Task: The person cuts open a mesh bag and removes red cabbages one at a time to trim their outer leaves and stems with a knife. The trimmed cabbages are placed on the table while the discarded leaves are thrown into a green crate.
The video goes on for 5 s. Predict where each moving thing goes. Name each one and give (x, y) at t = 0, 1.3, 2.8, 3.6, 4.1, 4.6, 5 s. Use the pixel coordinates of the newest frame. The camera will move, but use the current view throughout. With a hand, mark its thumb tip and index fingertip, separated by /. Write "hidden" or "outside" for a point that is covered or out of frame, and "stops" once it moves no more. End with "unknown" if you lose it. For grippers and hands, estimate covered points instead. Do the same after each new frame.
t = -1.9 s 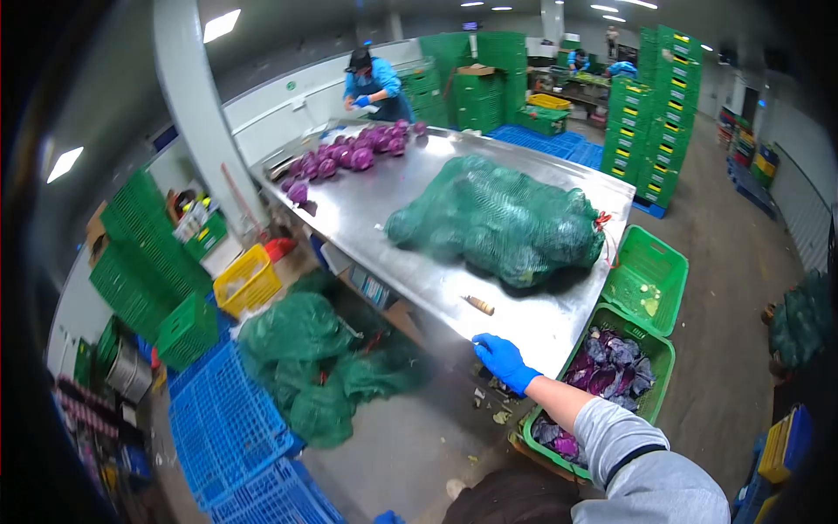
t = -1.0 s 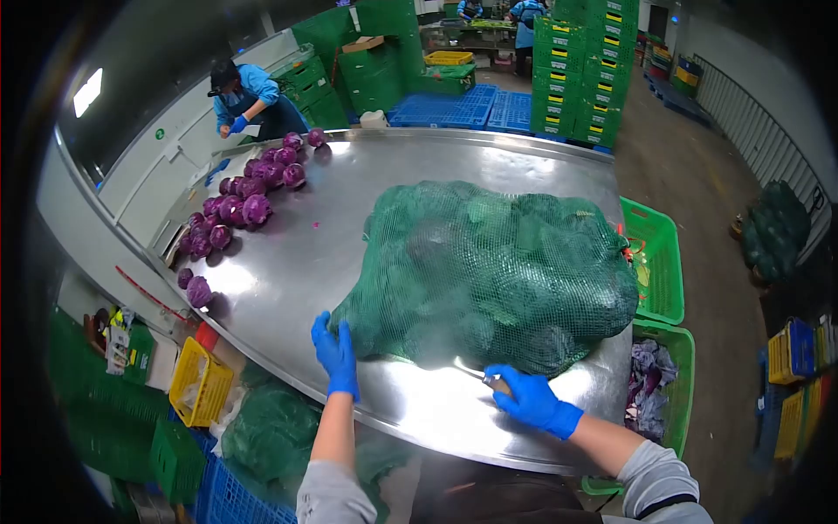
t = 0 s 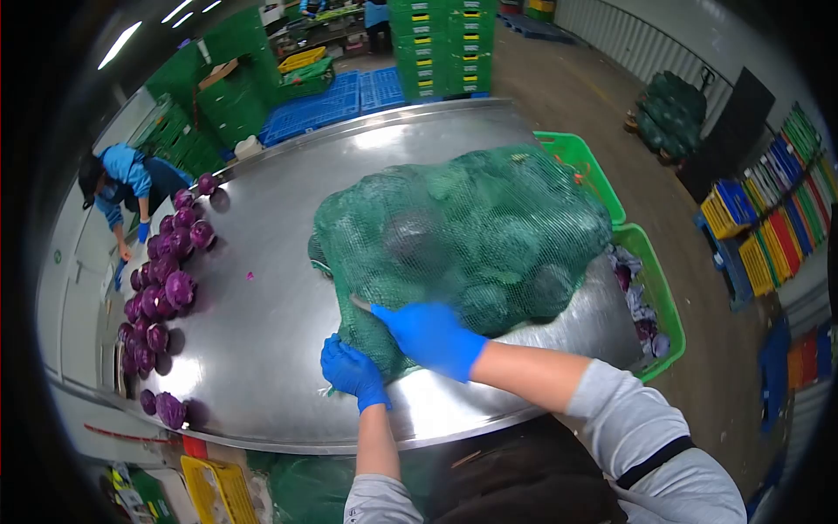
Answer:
small knife with wooden handle: (372, 309) (538, 271) (651, 250) (631, 242) (630, 256) (637, 301) (663, 304)
green mesh bag of cabbages: (452, 249) (474, 238) (486, 247) (471, 251) stops
red cabbage: (547, 291) (547, 291) (547, 291) (541, 260) (543, 301) (544, 352) (560, 334)
left hand: (343, 344)/(337, 338) (490, 236)/(501, 204) (529, 228)/(532, 207) (588, 236)/(574, 226) (628, 292)/(617, 269) (635, 328)/(611, 288) (640, 306)/(614, 275)
right hand: (402, 329)/(377, 302) (550, 297)/(534, 273) (642, 272)/(638, 258) (618, 254)/(617, 246) (619, 264)/(608, 260) (622, 310)/(618, 315) (647, 326)/(647, 324)

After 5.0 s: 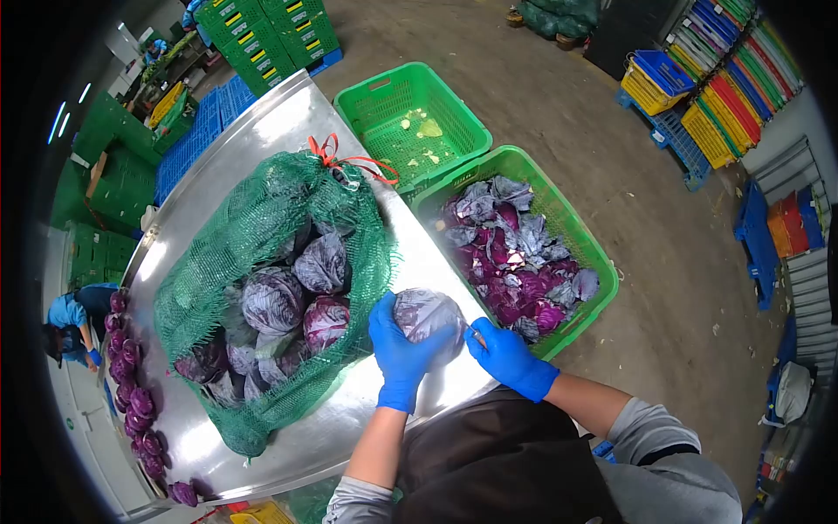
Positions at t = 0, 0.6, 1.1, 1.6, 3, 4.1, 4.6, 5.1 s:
small knife with wooden handle: (471, 331) (463, 319) (493, 317) (479, 323) (504, 280) (487, 268) (492, 303) (459, 298)
red cabbage: (426, 325) (422, 321) (444, 328) (451, 331) (457, 335) (448, 326) (450, 318) (447, 315)
left hand: (445, 331)/(390, 299) (442, 323)/(389, 296) (455, 340)/(404, 309) (477, 354)/(416, 305) (464, 367)/(419, 311) (461, 364)/(415, 299) (467, 351)/(417, 295) (462, 336)/(399, 303)
right hand: (475, 346)/(476, 342) (463, 330)/(469, 320) (488, 323)/(490, 305) (475, 329)/(479, 298) (502, 293)/(510, 282) (466, 279)/(486, 256) (489, 310)/(488, 282) (454, 310)/(453, 277)

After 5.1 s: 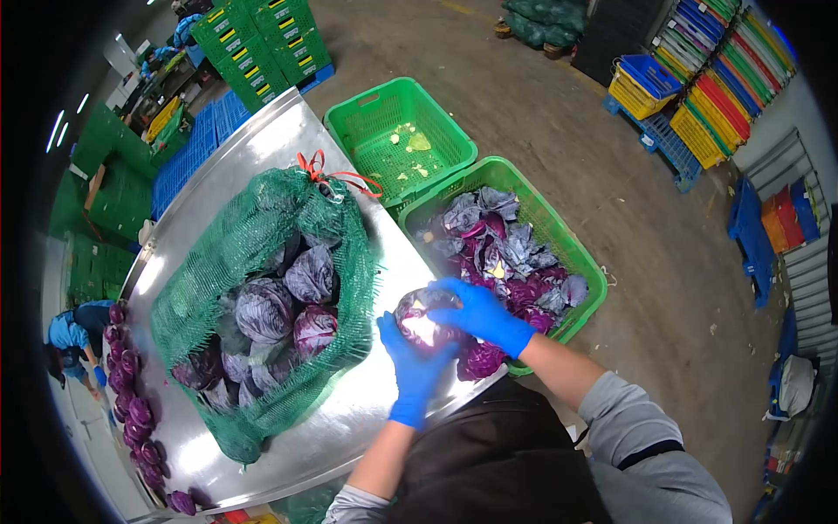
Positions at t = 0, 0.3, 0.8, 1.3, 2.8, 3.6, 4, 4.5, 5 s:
small knife with wooden handle: (439, 305) (420, 300) (490, 286) (424, 310) hidden (422, 322) (473, 309) (454, 297) (426, 320)
left hand: (443, 342)/(382, 311) (454, 331)/(387, 297) (427, 358)/(417, 288) (454, 341)/(401, 294) (447, 364)/(391, 311) (439, 351)/(395, 298) (438, 351)/(391, 298) (442, 357)/(397, 298) (446, 357)/(402, 297)
right hand: (433, 317)/(432, 285) (423, 313)/(421, 286) (482, 294)/(486, 296) (441, 322)/(446, 277) (432, 331)/(437, 287) (442, 340)/(426, 309) (467, 322)/(466, 301) (446, 326)/(439, 292) (453, 325)/(431, 309)

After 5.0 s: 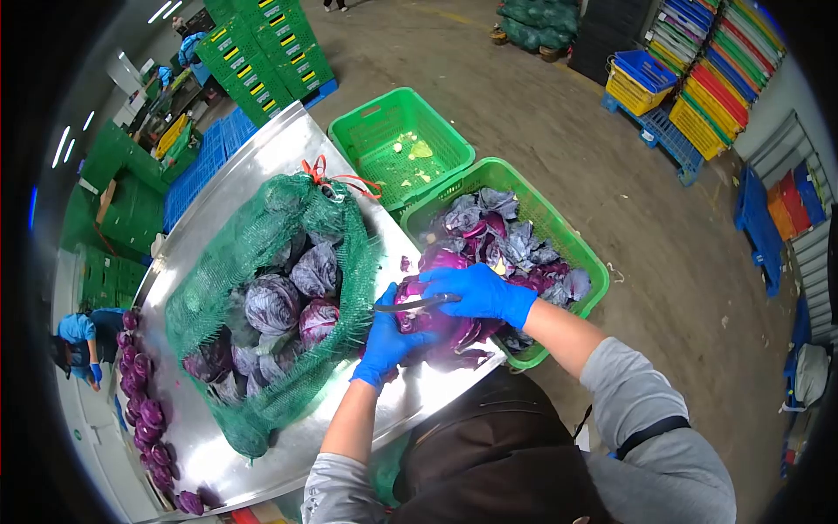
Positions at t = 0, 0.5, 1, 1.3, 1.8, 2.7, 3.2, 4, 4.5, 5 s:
small knife with wooden handle: (419, 304) (421, 280) (442, 296) (454, 306) (462, 306) (400, 336) (418, 327) (469, 286) (454, 290) (428, 271)
red cabbage: (422, 309) (427, 313) (430, 315) (426, 312) (426, 323) (394, 364) (397, 367) (382, 366) (296, 427) (203, 468)
bunch of loose purple cabbage leaves: (443, 263) (443, 263) (443, 263) (443, 263) (443, 263) (443, 263) (443, 263) (431, 308) (438, 269) (451, 243)
left hand: (439, 338)/(398, 285) (445, 312)/(423, 280) (441, 328)/(423, 276) (440, 328)/(420, 276) (448, 344)/(420, 294) (429, 391)/(390, 360) (427, 393)/(370, 356) (364, 387)/(363, 362) (268, 450)/(273, 419) (205, 483)/(206, 479)
right hand: (445, 309)/(423, 293) (439, 302)/(433, 280) (436, 306)/(427, 290) (449, 310)/(445, 301) (452, 317)/(458, 298) (395, 344)/(393, 326) (409, 344)/(408, 331) (453, 291)/(456, 281) (449, 294)/(447, 289) (429, 299)/(426, 291)

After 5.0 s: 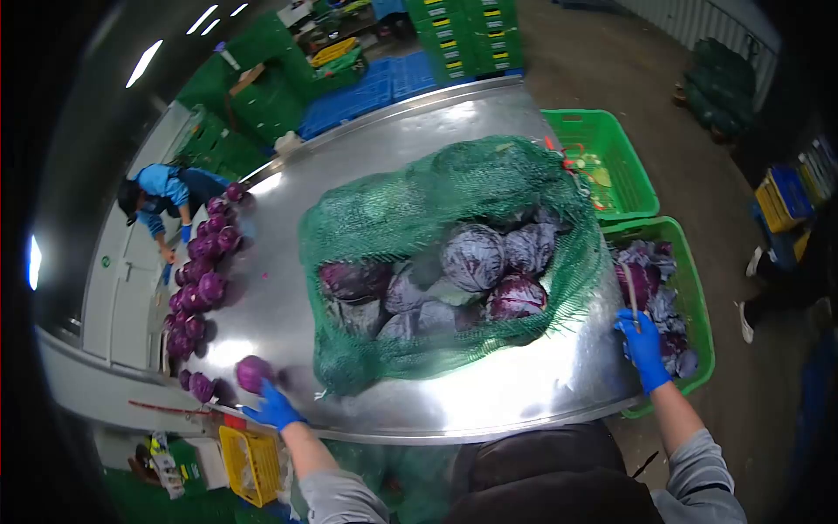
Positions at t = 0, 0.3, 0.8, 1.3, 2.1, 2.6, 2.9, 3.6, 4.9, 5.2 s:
small knife with wooden handle: (632, 299) (568, 298) (579, 302) (632, 335) (625, 350) (640, 335) (647, 328) (671, 316) (654, 329) (656, 317)
red cabbage: (254, 373) (222, 325) stops
red cabbage: (473, 257) (473, 257) (484, 257) (584, 346) (596, 339) (619, 345) (601, 357) (617, 334) (605, 345) (626, 337)
left hand: (247, 391)/(248, 385) (373, 282)/(379, 263) (493, 254)/(468, 218) (596, 354)/(563, 328) (618, 340)/(573, 315) (637, 362)/(605, 318) (615, 380)/(596, 328) (628, 349)/(606, 300) (614, 371)/(592, 314) (618, 357)/(608, 301)
right hand: (623, 323)/(622, 315) (560, 301)/(559, 285) (568, 327)/(565, 312) (622, 351)/(619, 342) (624, 358)/(627, 355) (645, 353)/(654, 319) (640, 338)/(644, 313) (663, 329)/(667, 317) (647, 339)/(648, 325) (653, 321)/(650, 303)

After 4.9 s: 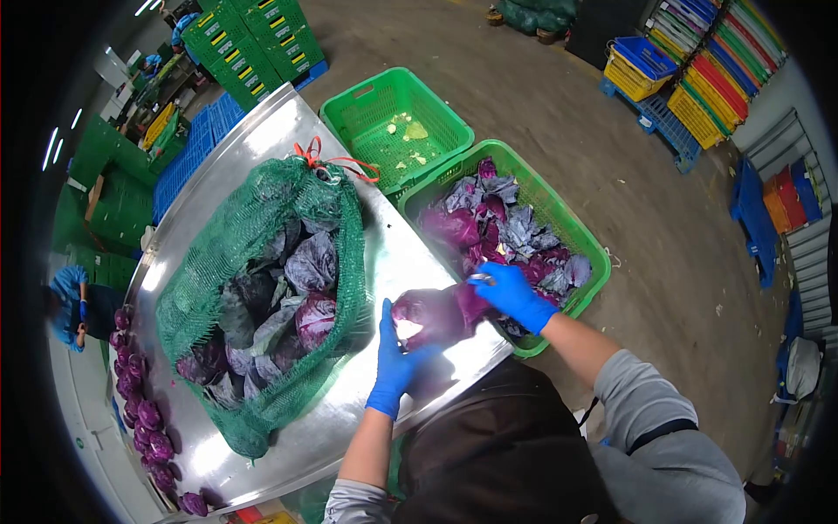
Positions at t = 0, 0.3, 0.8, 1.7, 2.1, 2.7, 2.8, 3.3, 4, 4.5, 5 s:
small knife with wooden handle: (479, 278) (456, 274) (436, 289) (420, 295) (490, 262) (485, 266) (481, 271) (445, 296) (448, 282) (444, 268) (490, 272)
red cabbage: (426, 321) (441, 306) (438, 301) (429, 321) (418, 322) (428, 313) (434, 311) (441, 307) (422, 322) (421, 309) (417, 328)
left hand: (438, 348)/(389, 301) (436, 332)/(394, 283) (463, 316)/(421, 280) (460, 348)/(400, 312) (430, 342)/(382, 310) (436, 326)/(388, 303) (447, 324)/(395, 290) (468, 324)/(414, 288) (443, 347)/(392, 322) (439, 327)/(388, 302) (433, 354)/(383, 322)
right hand: (474, 293)/(472, 276) (448, 284)/(447, 261) (460, 309)/(454, 280) (436, 325)/(437, 288) (494, 286)/(499, 267) (485, 288)/(492, 288) (477, 284)/(484, 270) (462, 310)/(467, 274) (449, 296)/(464, 257) (440, 286)/(445, 261) (495, 290)/(501, 286)

